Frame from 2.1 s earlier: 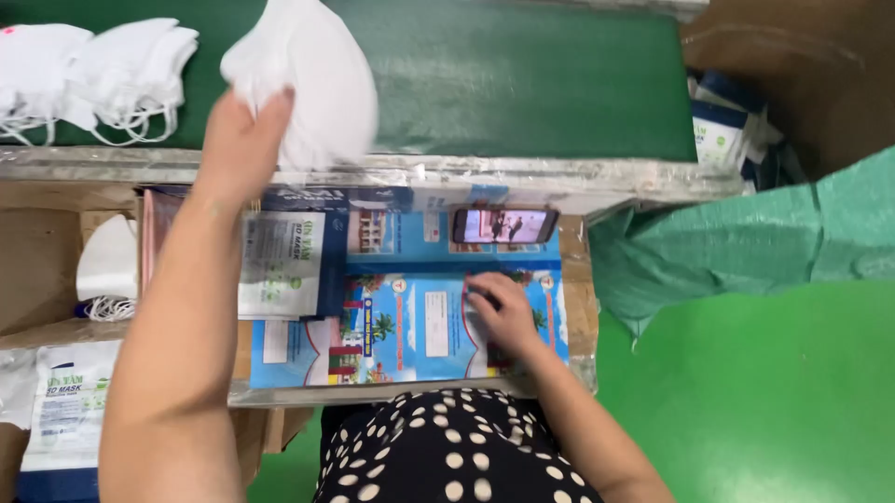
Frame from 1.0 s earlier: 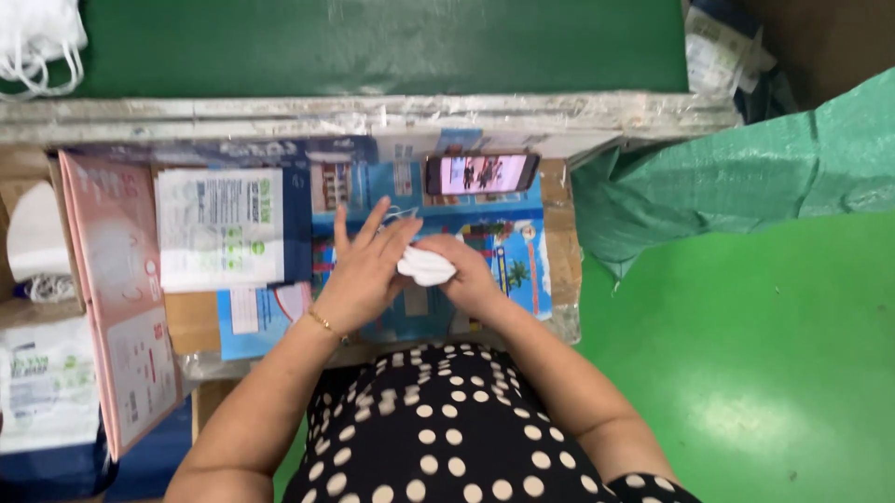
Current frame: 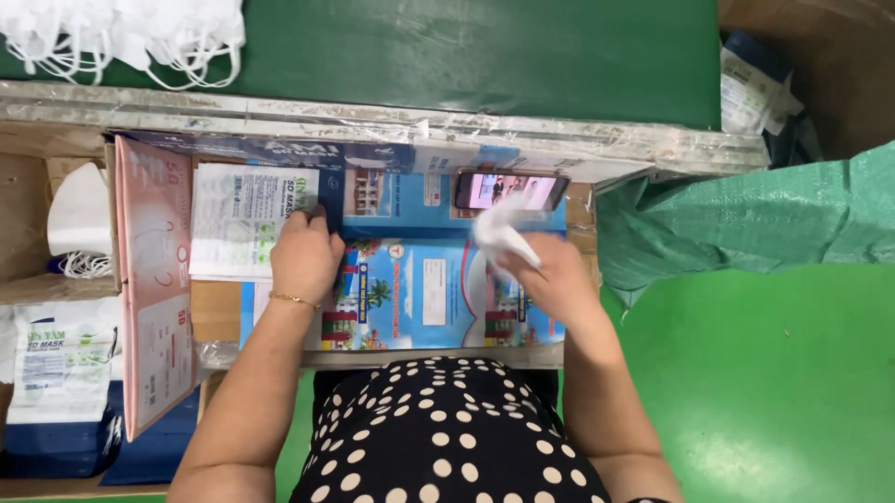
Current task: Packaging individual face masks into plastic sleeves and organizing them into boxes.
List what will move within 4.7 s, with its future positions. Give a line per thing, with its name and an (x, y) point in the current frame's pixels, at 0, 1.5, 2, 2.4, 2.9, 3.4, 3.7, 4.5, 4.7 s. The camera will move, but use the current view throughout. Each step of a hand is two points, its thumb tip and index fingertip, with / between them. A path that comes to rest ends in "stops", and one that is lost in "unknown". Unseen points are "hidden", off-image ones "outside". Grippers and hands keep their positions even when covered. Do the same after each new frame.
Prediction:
stack of white face masks: (506, 232) (428, 270) hidden hidden hidden hidden hidden hidden hidden
stack of white face masks: (182, 28) (182, 28) (182, 28) (182, 28) (182, 28) (169, 22) (274, 75) (425, 261) (427, 259)
white and navy mask sleeve: (266, 221) (384, 273) (404, 297) (414, 305) (424, 262) (698, 73) (698, 73) hidden hidden
left hand: (335, 234)/(322, 208) (402, 259)/(391, 232) (399, 273)/(401, 264) (410, 289)/(404, 278) (376, 249)/(373, 226) (192, 57)/(172, 4) (260, 106)/(259, 76) (399, 283)/(416, 228) (403, 275)/(417, 221)
right hand: (504, 260)/(506, 251) (421, 294)/(416, 282) (425, 293)/(424, 275) (425, 286)/(425, 278) (498, 262)/(490, 263) (446, 275)/(447, 263) (448, 264)/(446, 247) (426, 278)/(444, 220) (419, 288)/(439, 223)

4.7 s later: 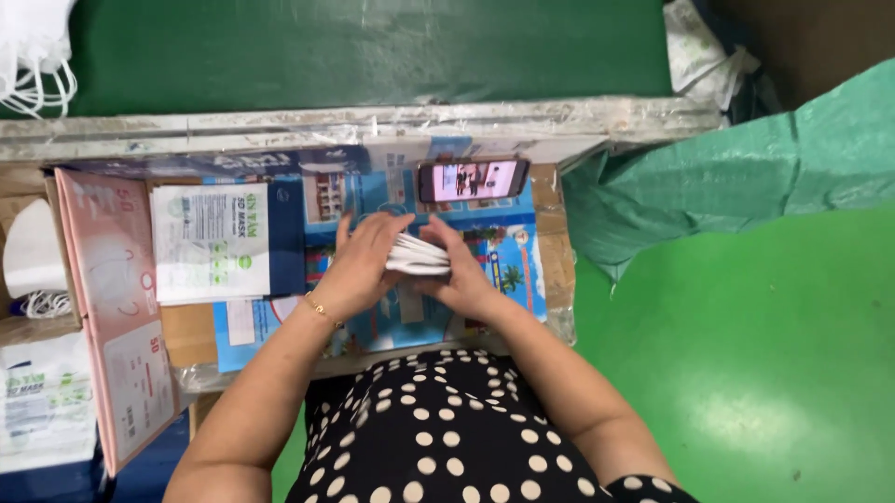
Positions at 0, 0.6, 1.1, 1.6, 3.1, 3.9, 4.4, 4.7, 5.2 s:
stack of white face masks: (417, 256) (424, 273) (479, 281) (597, 256) (421, 278) hidden hidden hidden hidden
stack of white face masks: (31, 42) (31, 42) (31, 42) (31, 42) (31, 42) (31, 42) (31, 42) (31, 42) (130, 4)
white and navy mask sleeve: (228, 242) (228, 242) (233, 227) (230, 231) (369, 273) (392, 311) (379, 324) (526, 142) (710, 56)
left hand: (400, 274)/(409, 219) (414, 279)/(427, 222) (312, 231)/(304, 202) (275, 215)/(266, 215) (388, 269)/(366, 228) (390, 291)/(386, 277) (394, 293)/(389, 285) (287, 167)/(258, 130) (156, 45)/outside
right hand: (417, 287)/(433, 221) (418, 283)/(418, 246) (510, 286)/(490, 270) (583, 240)/(558, 245) (408, 301)/(398, 286) (409, 305)/(414, 263) (422, 305)/(430, 298) (529, 216)/(512, 223) (441, 259)/(442, 248)

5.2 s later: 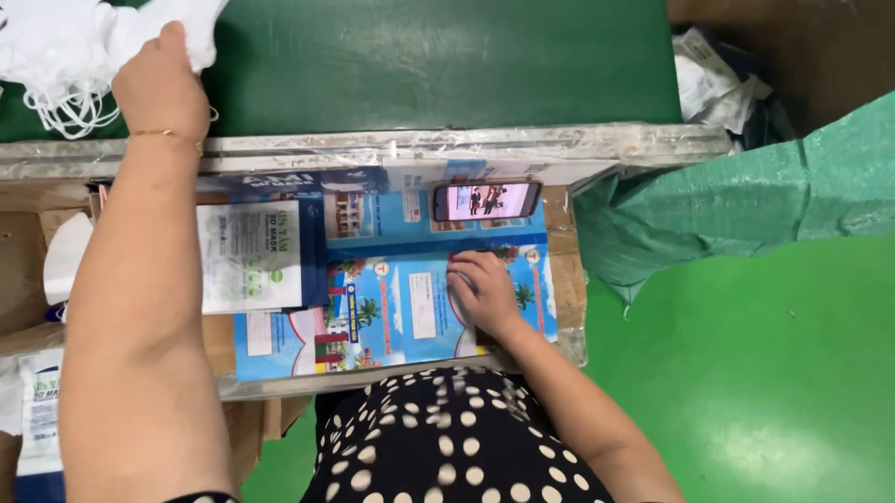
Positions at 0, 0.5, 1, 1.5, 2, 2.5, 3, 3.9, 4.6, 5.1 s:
stack of white face masks: (168, 31) (399, 242) (437, 275) (438, 284) (451, 302) (519, 307) (437, 283) (441, 288) hidden hidden
white and navy mask sleeve: (259, 254) (259, 254) (259, 254) (259, 254) (259, 254) (243, 247) (229, 255) (367, 280) (407, 318) (420, 337)
left hand: (188, 68)/(173, 24) (380, 254)/(390, 236) (415, 325)/(414, 242) (403, 302)/(421, 244) (422, 325)/(444, 276) (303, 249)/(292, 218) (288, 241)/(273, 226) (414, 296)/(406, 294) (401, 288)/(395, 276) (417, 318)/(417, 307)
right hand: (451, 279)/(453, 268) (427, 295)/(450, 208) (426, 300)/(456, 230) (422, 305)/(427, 257) (437, 305)/(426, 287) (514, 288)/(514, 281) (466, 305)/(439, 274) (426, 311)/(420, 294) (435, 317)/(431, 295) (429, 316)/(425, 304)

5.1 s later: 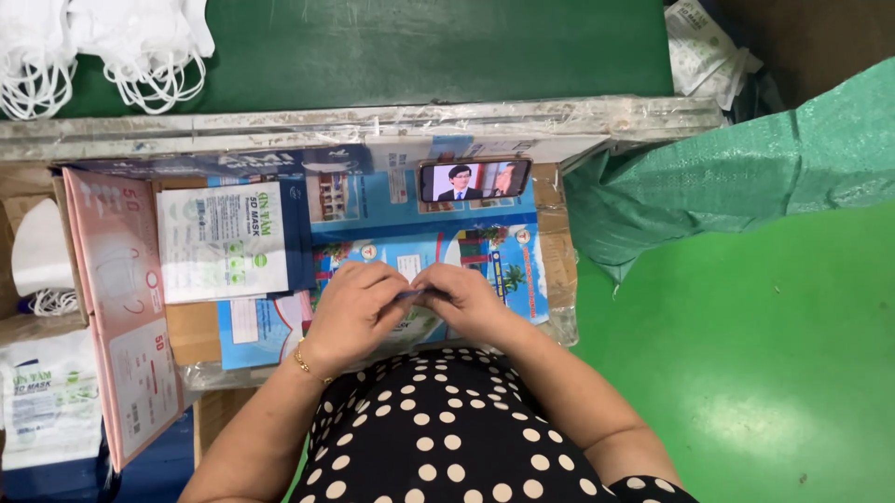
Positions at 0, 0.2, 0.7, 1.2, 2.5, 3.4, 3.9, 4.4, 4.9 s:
stack of white face masks: (147, 42) (147, 42) (147, 42) (159, 25) (443, 281) (460, 273) (510, 345) (442, 267) (397, 292)
white and navy mask sleeve: (411, 319) (404, 314) (466, 205) (708, 65) stops
white and navy mask sleeve: (234, 239) (234, 239) (234, 239) (234, 239) (234, 239) (234, 239) (236, 239) (233, 248) (341, 240)
left hand: (409, 301)/(408, 290) (398, 294)/(396, 284) (324, 224)/(306, 193) (169, 67)/(154, 34) (399, 286)/(419, 232) (415, 292)/(426, 246) (301, 245)/(284, 214) (287, 231)/(276, 229) (388, 271)/(375, 264)
right hand: (421, 300)/(417, 288) (426, 297)/(436, 292) (527, 231)/(519, 243) (445, 273)/(447, 261) (442, 284)/(443, 244) (443, 295)/(435, 268) (524, 293)/(505, 287) (466, 282)/(442, 259) (400, 281)/(404, 259)

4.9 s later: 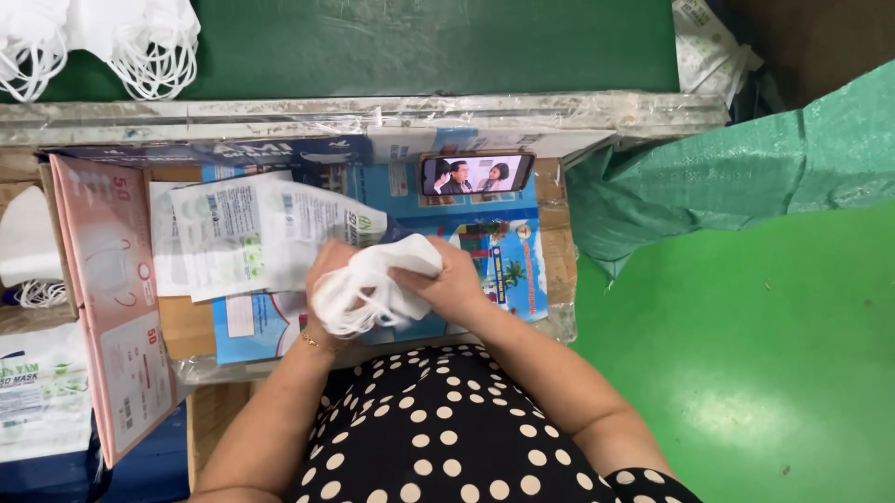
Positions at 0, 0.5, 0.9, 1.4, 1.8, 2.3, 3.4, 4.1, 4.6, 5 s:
stack of white face masks: (378, 284) (409, 258) (389, 278) hidden hidden hidden hidden hidden hidden hidden
stack of white face masks: (140, 35) (140, 35) (140, 35) (140, 35) (140, 35) (117, 36) (426, 262) (429, 261) (582, 351) (412, 251)
white and navy mask sleeve: (322, 231) (360, 275) (384, 292) (402, 306) (394, 304) (695, 43) stops
white and navy mask sleeve: (224, 240) (224, 240) (224, 240) (224, 240) (224, 240) (224, 240) (224, 240) (224, 240) (241, 230) (241, 222)
left hand: (378, 264)/(365, 257) (374, 256)/(367, 239) (350, 245)/(346, 248) (392, 286)/(393, 276) (378, 282)/(373, 273) (244, 97)/(154, 17) (391, 284)/(406, 213) (412, 282)/(425, 226) (325, 251)/(308, 221) (306, 228)/(297, 220)
right hand: (391, 275)/(395, 252) (404, 289)/(393, 271) (399, 307)/(385, 269) (406, 299)/(404, 271) (412, 292)/(423, 284) (473, 245)/(482, 230) (420, 281)/(432, 220) (415, 283)/(415, 238) (471, 292)/(451, 275) (448, 273)/(423, 246)

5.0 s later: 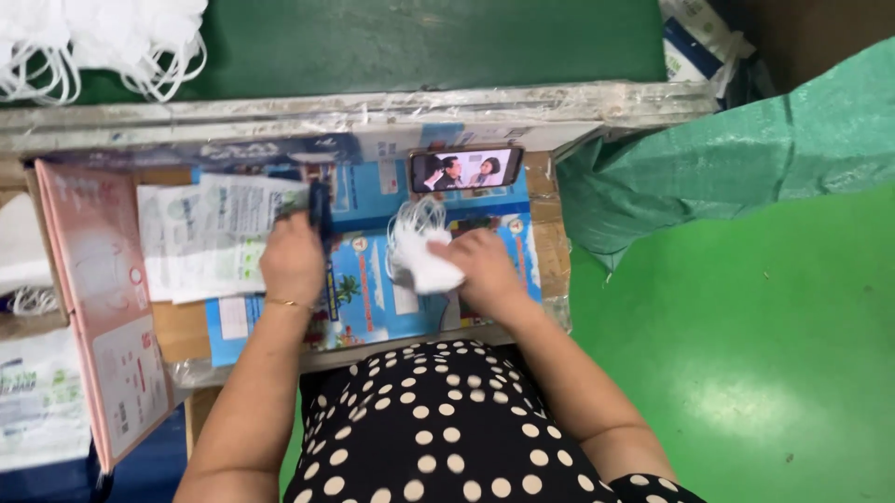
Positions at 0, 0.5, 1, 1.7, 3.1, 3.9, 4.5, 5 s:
stack of white face masks: (424, 254) (384, 271) (422, 258) (403, 265) hidden hidden hidden hidden
stack of white face masks: (143, 34) (143, 34) (143, 34) (143, 34) (143, 34) (202, 39) (429, 244) (428, 246)
white and navy mask sleeve: (252, 224) (340, 231) (355, 243) (391, 292) (397, 293) (747, 63) stops
left hand: (314, 229)/(305, 221) (376, 268)/(365, 263) (394, 268)/(381, 253) (358, 246)/(349, 243) (382, 271)/(381, 264) (204, 77)/(182, 45) (404, 284)/(385, 203) (407, 262)/(410, 231)
right hand: (456, 275)/(432, 248) (396, 280)/(406, 252) (410, 283)/(403, 267) (406, 297)/(410, 261) (446, 286)/(444, 280) (445, 252)/(447, 241) (427, 269)/(456, 206) (438, 267)/(439, 227)

